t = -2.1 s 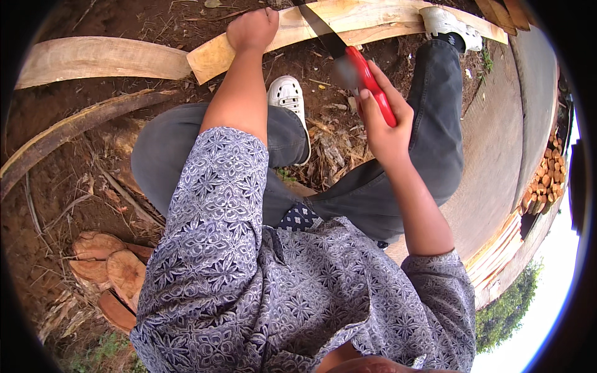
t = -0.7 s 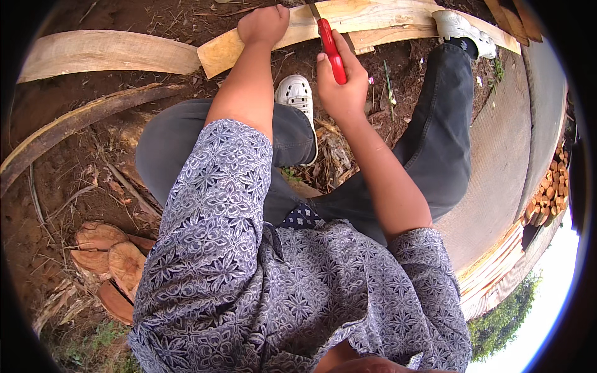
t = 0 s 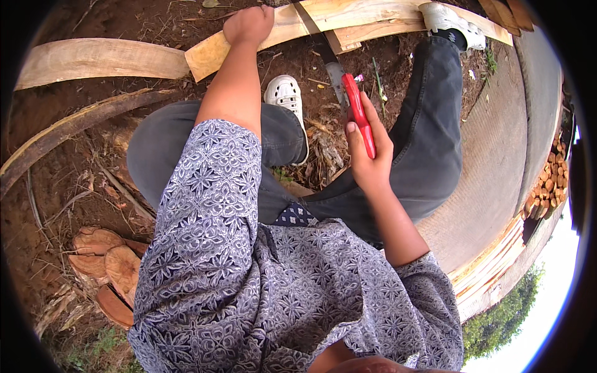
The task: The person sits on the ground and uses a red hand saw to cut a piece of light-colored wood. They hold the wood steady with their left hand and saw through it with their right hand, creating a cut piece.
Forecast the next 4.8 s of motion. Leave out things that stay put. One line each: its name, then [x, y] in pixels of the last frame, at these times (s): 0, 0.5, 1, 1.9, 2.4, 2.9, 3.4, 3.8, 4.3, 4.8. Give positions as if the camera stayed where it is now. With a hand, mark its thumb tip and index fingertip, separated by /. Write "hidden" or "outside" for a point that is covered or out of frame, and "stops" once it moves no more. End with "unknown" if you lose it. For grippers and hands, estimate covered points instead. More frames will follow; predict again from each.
red-handled hand saw: [348, 86] [320, 24] [324, 53] [317, 48] [351, 86] [332, 29] [328, 58] [330, 51] [336, 81] [335, 66]
left hand: [265, 7]/[258, 19] [266, 9]/[259, 20] [264, 7]/[257, 18] [264, 7]/[257, 19] [268, 4]/[261, 14] [265, 5]/[258, 16] [266, 2]/[254, 15] outside/[257, 12] outside/[255, 11] outside/[255, 7]
right hand: [350, 125]/[362, 94] [323, 46]/[331, 28] [323, 93]/[335, 64] [312, 83]/[327, 57] [349, 126]/[363, 99] [338, 55]/[343, 39] [326, 92]/[339, 67] [328, 88]/[342, 61] [333, 117]/[347, 88] [332, 101]/[347, 73]

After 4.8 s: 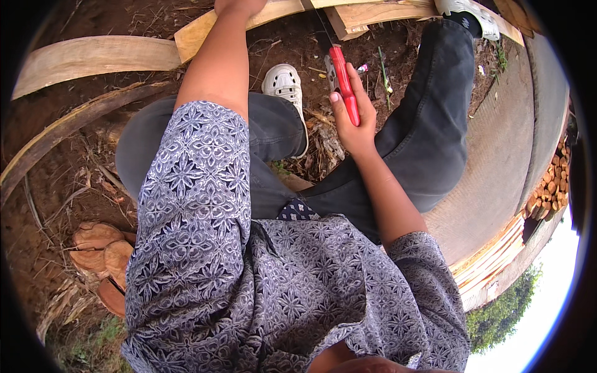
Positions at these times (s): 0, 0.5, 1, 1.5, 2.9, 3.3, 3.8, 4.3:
red-handled hand saw: [336, 56] [327, 31] [334, 58] [334, 56] [340, 49] [337, 45] [354, 56] [324, 31]
long light-colored wooden plank: [343, 2] [343, 1] outside [339, 1] outside [302, 1] outside outside
left hand: outside outside outside outside outside outside [209, 3]/[206, 7] [210, 1]/[207, 7]
right hand: [332, 93]/[349, 64] [325, 67]/[340, 38] [330, 98]/[346, 65] [330, 97]/[346, 65] [339, 92]/[354, 57] [351, 83]/[347, 57] [361, 86]/[365, 66] [326, 55]/[334, 39]

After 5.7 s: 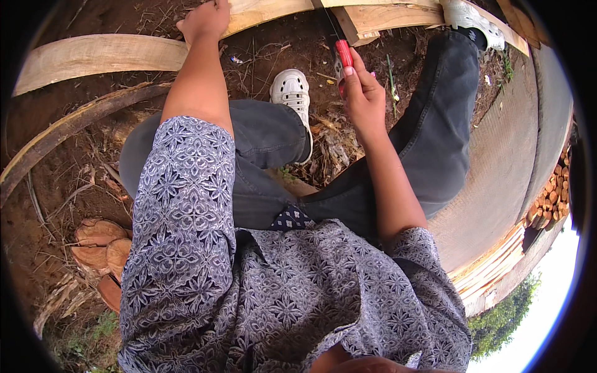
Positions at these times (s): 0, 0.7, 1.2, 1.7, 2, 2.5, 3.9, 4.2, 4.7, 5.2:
red-handled hand saw: [342, 48] [336, 90] [357, 113] [366, 98] [381, 90] [397, 72] [348, 19] [350, 50] [348, 23] [333, 60]
long light-colored wooden plank: [351, 3] [353, 3] [349, 2] [349, 1] outside outside outside stops
left hand: outside/[219, 6] outside/[216, 7] outside/[214, 8] outside/[214, 6] outside [241, 21]/outside [260, 20]/outside outside outside/[231, 1] outside
right hand: [347, 69]/[349, 51] [342, 113]/[346, 93] [357, 133]/[360, 112] [373, 125]/[373, 104] [402, 135]/[399, 100] [413, 108]/[419, 73] [350, 45]/[357, 24] [356, 94]/[368, 62] [360, 53]/[367, 35] [329, 99]/[346, 70]

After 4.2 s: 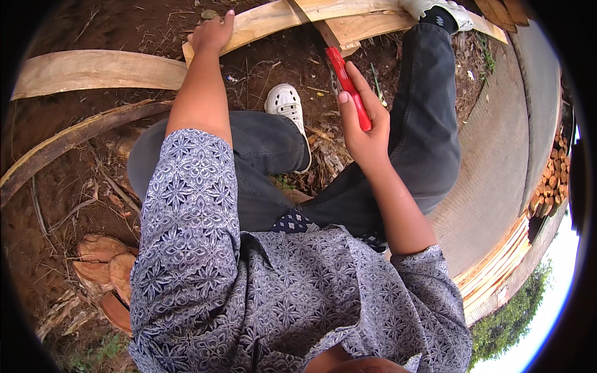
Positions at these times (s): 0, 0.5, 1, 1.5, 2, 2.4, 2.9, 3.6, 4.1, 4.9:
red-handled hand saw: [334, 58] [330, 34] [321, 71] [373, 64] [361, 57] [360, 92] [373, 79] [342, 41] [365, 71] [322, 47]
long light-colored wooden plank: [336, 7] [334, 7] [334, 6] [345, 7] [347, 12] [342, 9] [349, 4] [345, 5] [343, 8] [341, 8]
left hand: [237, 12]/[224, 18] [234, 12]/[224, 22] [230, 10]/[222, 19] [234, 12]/[225, 23] [237, 16]/[228, 25] [267, 35]/[245, 25] [258, 40]/[238, 15] stops
right hand: [343, 97]/[352, 68] [343, 59]/[348, 42] [320, 107]/[334, 79] [392, 100]/[399, 68] [362, 95]/[375, 61] [365, 139]/[376, 111] [388, 121]/[399, 92] [345, 71]/[357, 50] [373, 116]/[385, 84] [319, 79]/[334, 55]

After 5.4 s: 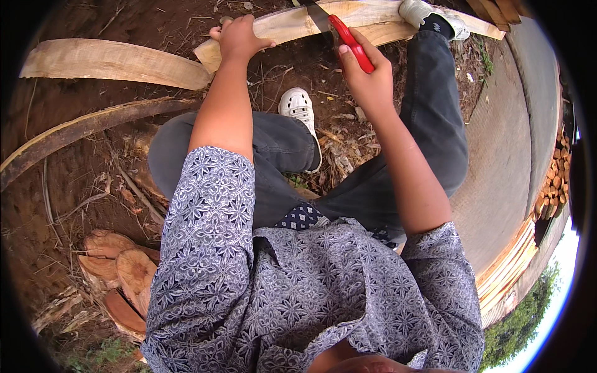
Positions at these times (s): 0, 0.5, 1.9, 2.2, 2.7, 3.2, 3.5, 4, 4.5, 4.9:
red-handled hand saw: [339, 26] [342, 11] [326, 40] [326, 44] [354, 99] [334, 72] [338, 76] [351, 91] [362, 59] [389, 48]
long light-colored wooden plank: [353, 12] [316, 18] [344, 13] [342, 14] [341, 16] [334, 17] [332, 15] [333, 18] [300, 20] [313, 18]
left hand: [272, 44]/[252, 25] [270, 41]/[249, 21] [246, 51]/[248, 18] [243, 51]/[246, 19] [248, 46]/[246, 21] [249, 48]/[244, 14] [249, 48]/[245, 13] [253, 48]/[248, 15] [257, 7]/[239, 15] [257, 16]/[245, 22]
right hand: [342, 46]/[350, 30] [345, 1]/outside [326, 66]/[336, 48] [325, 70]/[336, 48] [353, 130]/[365, 102] [329, 93]/[343, 69] [337, 107]/[351, 81] [353, 122]/[364, 90] [386, 100]/[387, 67] [439, 81]/[431, 59]

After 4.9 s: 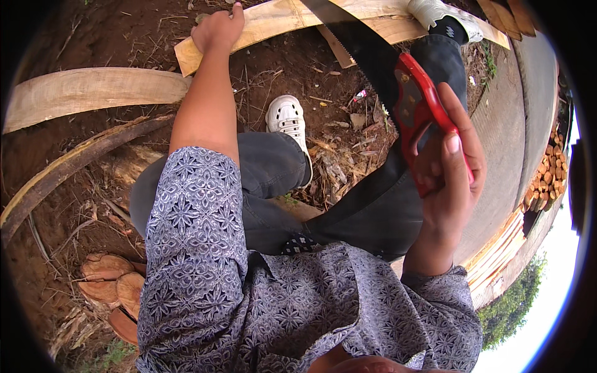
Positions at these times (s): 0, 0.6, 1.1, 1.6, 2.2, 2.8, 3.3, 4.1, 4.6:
red-handled hand saw: [407, 79] [344, 40] [349, 79] [345, 33] [339, 80] [347, 27] [330, 69] [351, 55] [340, 26]
long light-colored wooden plank: [303, 12] [343, 7] [342, 5] [339, 3] [337, 6] [304, 20] [337, 9] [336, 8] [295, 17]
left hand: [239, 11]/[226, 17] [238, 12]/[227, 20] [236, 12]/[223, 17] [238, 11]/[227, 18] [238, 11]/[228, 17] [242, 11]/[229, 14] [240, 6]/[229, 17] [242, 1]/[227, 13] [247, 0]/[230, 16]
right hand: [460, 137]/[450, 95] [350, 72]/[357, 48] [344, 124]/[354, 93] [351, 62]/[354, 45] [337, 127]/[350, 96] [359, 35]/[362, 18] [323, 102]/[338, 77] [354, 94]/[368, 63] [348, 27]/[354, 11]

